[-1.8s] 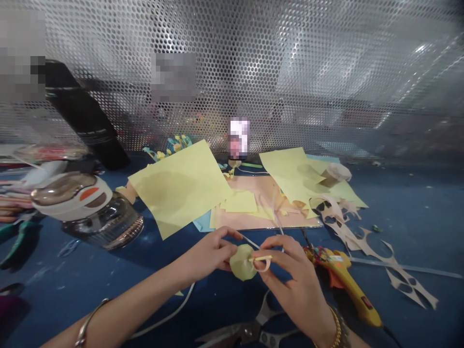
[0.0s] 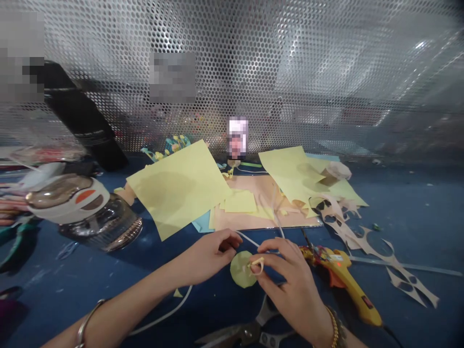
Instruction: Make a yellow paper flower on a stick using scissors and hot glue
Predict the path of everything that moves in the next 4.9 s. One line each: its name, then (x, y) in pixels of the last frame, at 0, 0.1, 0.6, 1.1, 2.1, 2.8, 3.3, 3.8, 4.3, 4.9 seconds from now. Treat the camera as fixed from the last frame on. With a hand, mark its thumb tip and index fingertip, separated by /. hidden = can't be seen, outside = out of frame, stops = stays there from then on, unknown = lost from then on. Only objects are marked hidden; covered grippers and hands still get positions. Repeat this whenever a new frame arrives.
yellow paper flower on a stick with a peach paper curl: (247, 268) (247, 267) (246, 267) (253, 265) (249, 265) (254, 271) (241, 257) (243, 263) (240, 262) (239, 262)
left hand: (238, 251)/(244, 246) (237, 251)/(243, 245) (233, 254)/(245, 250) (249, 257)/(262, 256) (254, 249)/(256, 246) (258, 257)/(259, 256) (243, 251)/(246, 253) (242, 262)/(246, 258) (242, 263)/(250, 251) (242, 264)/(250, 253)
right hand: (259, 263)/(251, 263) (258, 263)/(251, 263) (257, 262)/(251, 264) (268, 247)/(261, 253) (267, 254)/(258, 248) (264, 263)/(260, 265) (273, 255)/(267, 255) (281, 249)/(275, 246) (274, 252)/(266, 250) (279, 250)/(265, 247)

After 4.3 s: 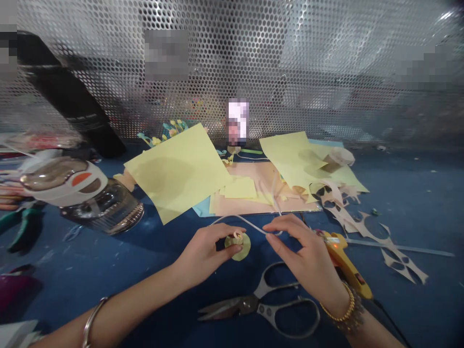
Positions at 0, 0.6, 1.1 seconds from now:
left hand: (241, 245)/(248, 234) (241, 245)/(248, 236) (249, 251)/(253, 241)

